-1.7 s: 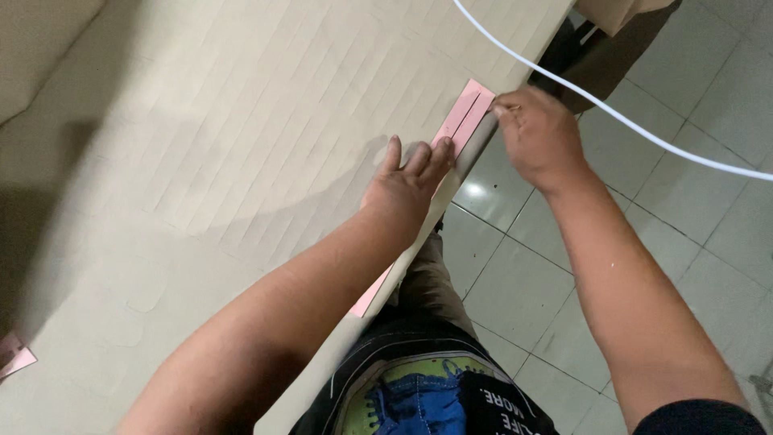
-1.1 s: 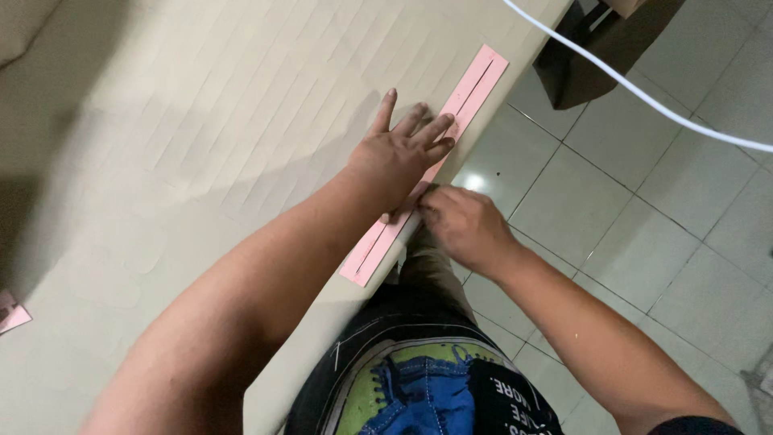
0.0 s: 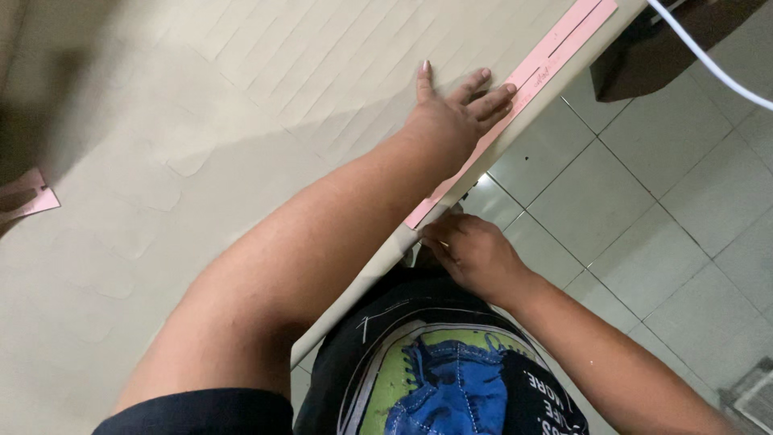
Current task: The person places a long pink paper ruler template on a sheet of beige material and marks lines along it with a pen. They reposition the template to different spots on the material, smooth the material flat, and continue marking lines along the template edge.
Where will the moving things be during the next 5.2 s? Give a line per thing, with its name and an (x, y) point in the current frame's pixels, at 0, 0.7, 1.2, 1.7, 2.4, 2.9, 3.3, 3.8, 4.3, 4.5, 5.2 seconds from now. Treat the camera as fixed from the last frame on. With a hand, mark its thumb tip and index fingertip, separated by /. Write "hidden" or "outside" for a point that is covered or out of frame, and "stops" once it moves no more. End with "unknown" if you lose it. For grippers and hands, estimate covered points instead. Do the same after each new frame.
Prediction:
thin gold marking pen: (437, 240) (421, 243) (667, 19) (619, 15) (591, 58) (603, 54) (525, 127) (508, 149) (504, 154) (527, 150) outside
left hand: (431, 189)/(509, 110) (445, 158)/(511, 108) (444, 165)/(512, 103) (459, 151)/(515, 98) (445, 179)/(524, 97) (444, 182)/(524, 96) (446, 178)/(512, 104) (446, 176)/(507, 107) (452, 175)/(509, 108) (473, 155)/(503, 108) (344, 187)/(297, 175)
right hand: (427, 247)/(425, 236) (415, 244)/(405, 229) (652, 20)/(634, 17) (609, 11)/(605, 27) (583, 58)/(580, 56) (588, 52)/(585, 53) (517, 122)/(518, 118) (493, 156)/(494, 149) (488, 161)/(484, 154) (518, 146)/(513, 139) outside

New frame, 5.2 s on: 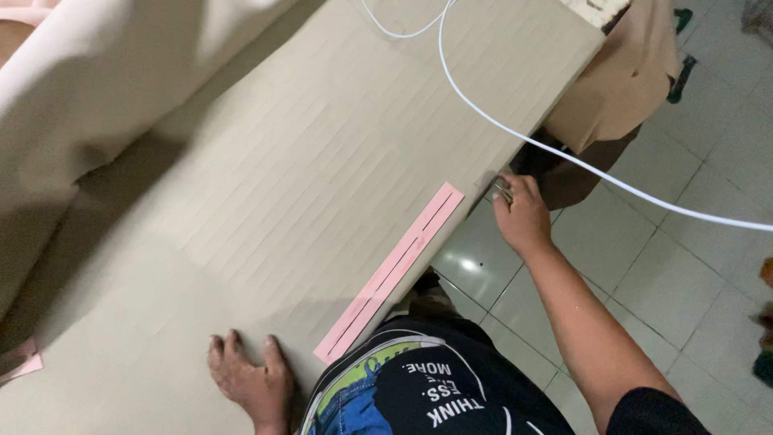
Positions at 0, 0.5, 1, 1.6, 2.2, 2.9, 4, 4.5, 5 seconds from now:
long pink paper ruler template: (391, 271) (391, 271) (391, 271) (391, 271) (391, 271) (391, 271) (391, 271) (391, 271) (400, 258)
thin gold marking pen: (502, 191) (524, 130) (522, 88) (521, 44) hidden hidden hidden (466, 60) (468, 167)
left hand: (269, 341)/(230, 334) (255, 330)/(227, 337) (256, 330)/(229, 339) (257, 329)/(231, 339) (260, 325)/(235, 336) (264, 321)/(237, 332) (265, 316)/(236, 322) (264, 312)/(232, 316) (264, 312)/(233, 315)
right hand: (497, 193)/(501, 172) (513, 128)/(523, 106) (515, 86)/(523, 73) (510, 45)/(518, 32) (505, 11)/outside outside outside (457, 70)/(458, 56) (463, 200)/(457, 163)

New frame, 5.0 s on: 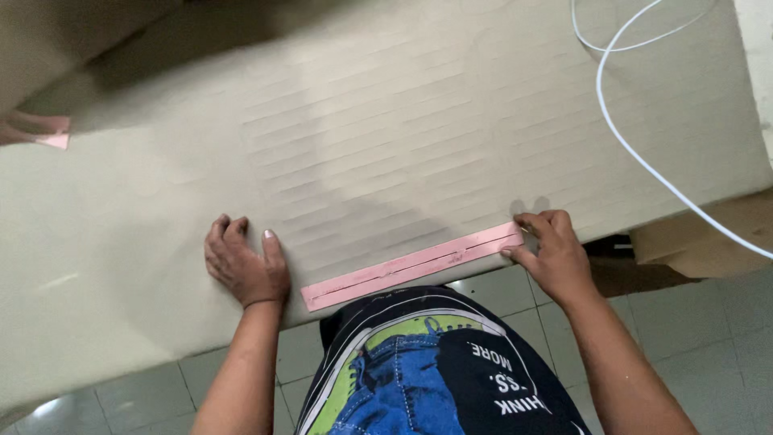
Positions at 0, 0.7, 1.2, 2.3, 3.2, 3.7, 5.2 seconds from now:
long pink paper ruler template: (413, 266) (346, 269) (336, 282) (343, 265) (326, 276) (327, 277) (204, 239)
thin gold marking pen: (529, 230) (459, 246) (452, 266) (469, 236) (457, 247) (457, 246) (335, 216)
left hand: (269, 236)/(243, 221) (260, 278)/(247, 249) (268, 308)/(251, 278) (280, 303)/(247, 273) (263, 318)/(230, 287) (263, 317)/(231, 284) (114, 289)/(69, 275)
right hand: (504, 255)/(521, 219) (442, 250)/(454, 236) (434, 269)/(445, 254) (452, 241)/(455, 225) (438, 249)/(442, 232) (440, 250)/(445, 233) (318, 216)/(322, 201)

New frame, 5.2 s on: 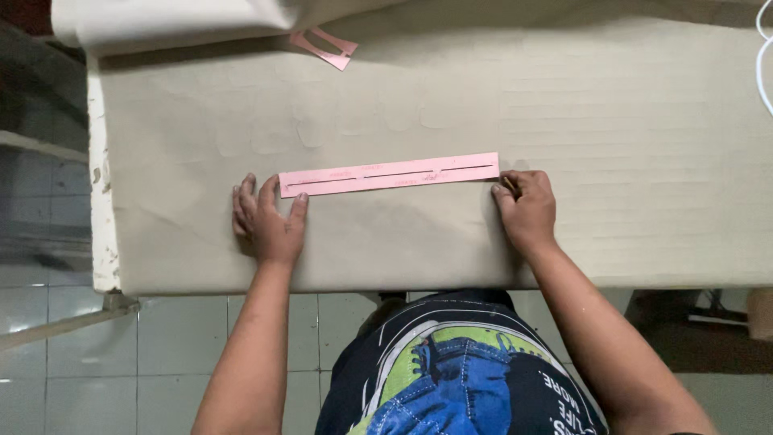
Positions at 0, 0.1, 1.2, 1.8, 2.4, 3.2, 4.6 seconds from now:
long pink paper ruler template: (390, 175) (385, 176) (334, 199) (324, 201) (325, 201) (309, 188) (309, 191)
thin gold marking pen: (510, 185) (504, 186) (439, 221) (431, 223) (432, 224) (421, 217) (429, 213)
left hand: (309, 193)/(277, 171) (304, 192)/(272, 172) (243, 225)/(220, 203) (228, 227)/(213, 209) (225, 228)/(208, 206) (193, 215)/(186, 187) (185, 215)/(181, 187)
right hand: (495, 181)/(502, 170) (489, 180)/(496, 172) (440, 219)/(448, 199) (430, 221)/(438, 204) (427, 222)/(439, 202) (412, 212)/(423, 198) (412, 203)/(429, 203)

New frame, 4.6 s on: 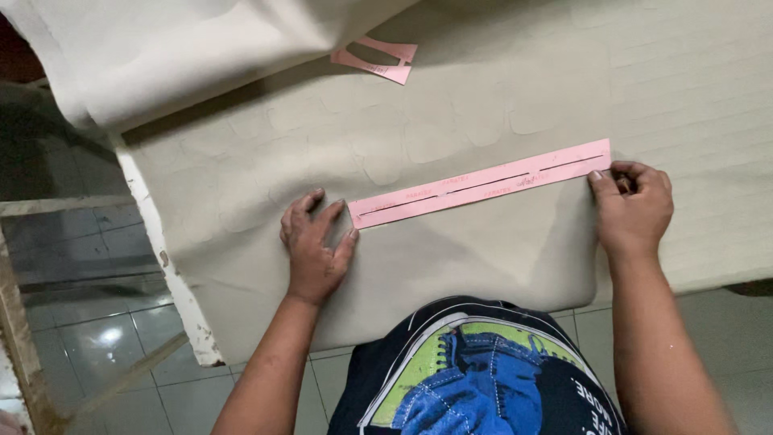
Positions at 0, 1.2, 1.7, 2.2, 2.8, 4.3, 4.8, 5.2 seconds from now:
left hand: (354, 236)/(344, 207) (359, 236)/(350, 212) (360, 236)/(350, 213) (362, 236)/(349, 211) (362, 236)/(352, 211) (367, 230)/(377, 205) (401, 226)/(419, 204) (403, 226)/(422, 207)
right hand: (596, 174)/(615, 170) (599, 169)/(621, 163) (605, 175)/(637, 166) (616, 177)/(634, 166) (612, 169)/(625, 161) (606, 168)/(620, 162) (606, 167)/(620, 161) (608, 171)/(626, 157)

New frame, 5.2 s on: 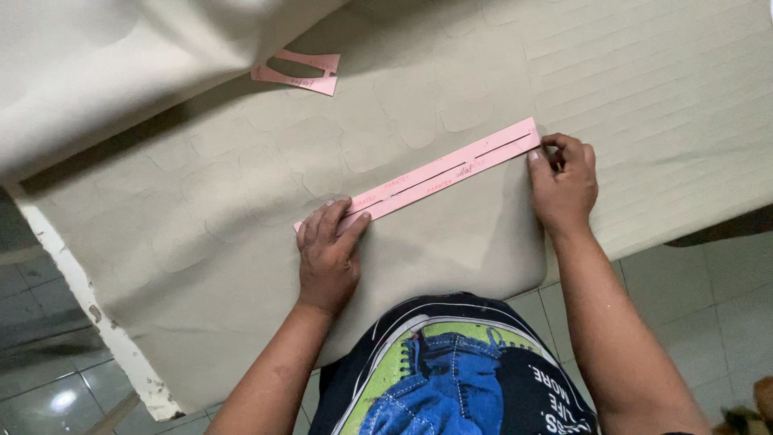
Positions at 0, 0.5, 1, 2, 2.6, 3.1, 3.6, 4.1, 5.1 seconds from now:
long pink paper ruler template: (418, 182) (427, 182) (436, 189) (430, 182) (426, 183) (429, 183) (428, 183) (425, 184) (407, 189)
thin gold marking pen: (554, 160) (557, 163) (561, 174) (559, 172) (561, 171) (562, 171) (562, 169) (558, 163) hidden
left hand: (350, 239)/(365, 218) (353, 236)/(365, 222) (358, 236)/(370, 222) (325, 246)/(293, 226) (309, 241)/(295, 223) (312, 239)/(300, 220) (316, 239)/(302, 215) (400, 232)/(403, 197) (404, 235)/(407, 196)
right hand: (533, 157)/(546, 142) (536, 157)/(543, 152) (540, 167)/(554, 156) (538, 160)/(549, 156) (535, 161)/(546, 156) (535, 160)/(545, 159) (536, 158)/(549, 156) (534, 156)/(550, 153) (399, 166)/(399, 166)

